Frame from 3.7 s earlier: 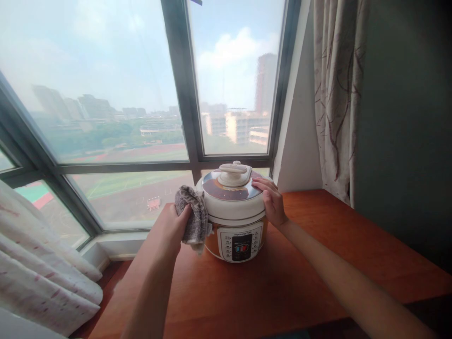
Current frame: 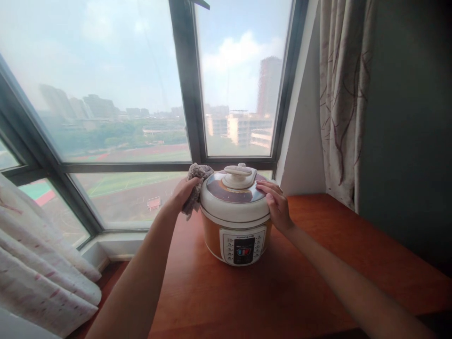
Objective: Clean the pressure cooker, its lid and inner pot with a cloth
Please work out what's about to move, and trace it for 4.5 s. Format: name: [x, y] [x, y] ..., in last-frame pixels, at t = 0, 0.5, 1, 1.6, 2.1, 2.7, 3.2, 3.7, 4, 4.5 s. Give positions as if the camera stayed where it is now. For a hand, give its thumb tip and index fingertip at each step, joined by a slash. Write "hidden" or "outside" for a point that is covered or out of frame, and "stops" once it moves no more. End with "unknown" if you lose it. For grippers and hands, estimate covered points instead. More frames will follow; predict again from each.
grey patterned cloth: hidden [209, 175] [210, 174] [223, 193] [245, 192] [250, 200] [261, 194] [241, 264] [245, 240] [259, 189]
right hand: [269, 194]/[256, 188] [269, 194]/[256, 186] [269, 194]/[256, 187] [276, 188]/[272, 178] [272, 201]/[265, 182] [239, 219]/[242, 194] [261, 209]/[264, 189] [241, 282]/[231, 283] [251, 260]/[242, 254] [266, 194]/[269, 179]

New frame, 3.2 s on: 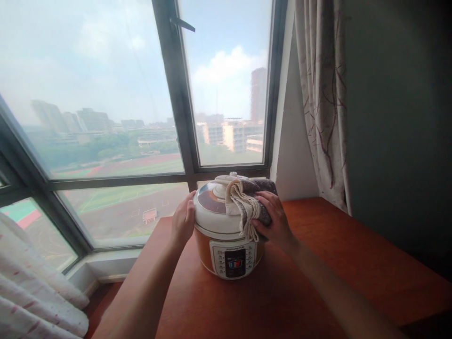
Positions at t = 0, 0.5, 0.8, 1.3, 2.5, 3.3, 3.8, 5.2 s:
grey patterned cloth: [250, 204] [234, 280] [237, 254] [249, 199] [223, 176] [210, 189] [237, 204] [239, 168]
right hand: [251, 220]/[253, 200] [235, 300]/[224, 302] [244, 275]/[234, 270] [256, 204]/[258, 189] [218, 177]/[216, 177] [195, 200]/[198, 191] [235, 208]/[230, 197] [233, 155]/[233, 159]

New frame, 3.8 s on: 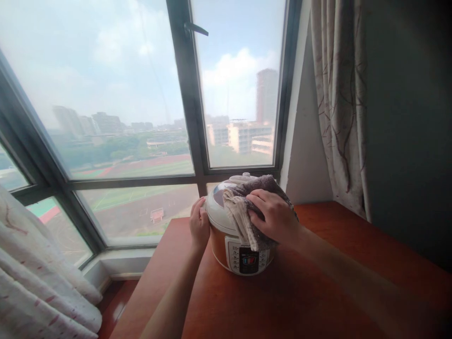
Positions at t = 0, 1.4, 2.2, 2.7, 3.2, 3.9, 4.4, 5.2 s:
grey patterned cloth: [253, 207] [253, 169] [240, 184] [252, 169] [297, 156] [351, 227] [320, 243] [314, 243]
pressure cooker lid: [233, 203] [233, 203] [241, 197] [244, 186] [278, 180] [341, 246] [321, 264] [319, 264]
right hand: [251, 211]/[246, 200] [246, 157]/[246, 161] [231, 185]/[234, 171] [244, 166]/[247, 152] [285, 154]/[293, 130] [340, 220]/[345, 200] [317, 239]/[312, 220] [310, 241]/[306, 223]

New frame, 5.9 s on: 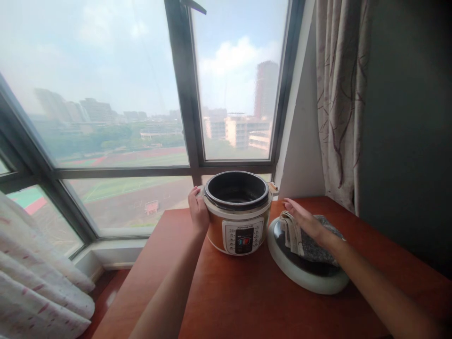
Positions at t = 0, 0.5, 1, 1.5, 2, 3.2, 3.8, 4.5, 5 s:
dark inner pot: [237, 189] [237, 189] [237, 189] [241, 180] [246, 164] outside [255, 336] outside outside
left hand: [198, 196]/[200, 190] [199, 193]/[201, 189] [199, 188]/[204, 185] [211, 182]/[207, 183] [205, 159]/[202, 162] [189, 309]/[181, 316] [198, 297]/[191, 307] [195, 298]/[190, 309] [194, 298]/[191, 307]
right hand: [288, 204]/[281, 199] [261, 189]/[261, 182] [259, 185]/[259, 183] [259, 183]/[263, 185] [263, 158]/[266, 162] [290, 281]/[301, 298] [287, 276]/[296, 292] [320, 240]/[314, 227] [307, 235]/[306, 220]

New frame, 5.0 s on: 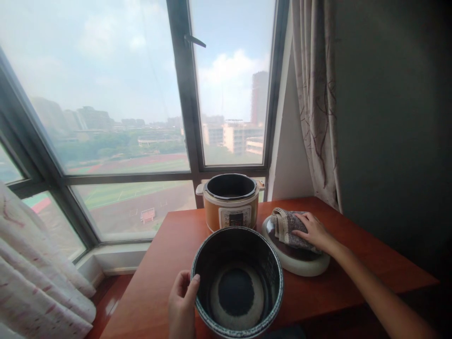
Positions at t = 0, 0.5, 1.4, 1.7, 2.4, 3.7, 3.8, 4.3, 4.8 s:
grey patterned cloth: [294, 230] [294, 231] hidden hidden [249, 314] [263, 293] [258, 294] [255, 287] [257, 294]
dark inner pot: [237, 282] [237, 282] [237, 282] [238, 282] [234, 273] [232, 272] [232, 274] [228, 272] [234, 271]
left hand: [199, 273]/[197, 284] [199, 274]/[196, 284] [199, 273]/[196, 287] [200, 273]/[196, 287] [199, 274]/[196, 285] [233, 314]/[239, 313] [216, 300]/[220, 309] [211, 295]/[215, 307] [220, 300]/[222, 319]

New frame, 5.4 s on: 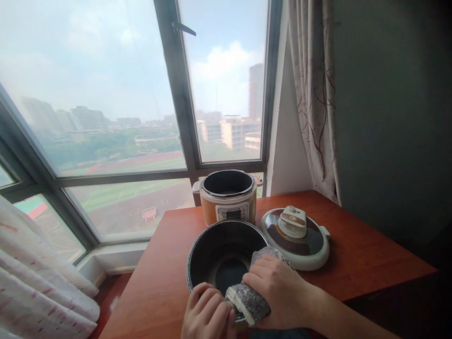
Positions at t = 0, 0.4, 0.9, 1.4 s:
grey patterned cloth: [256, 286] [255, 290] [258, 281] [259, 298]
left hand: [222, 305]/[229, 319] [219, 296]/[220, 316] [206, 275]/[205, 295] unknown
right hand: [252, 325]/[252, 293] [252, 333]/[252, 296] [263, 318]/[255, 283] [247, 323]/[248, 309]

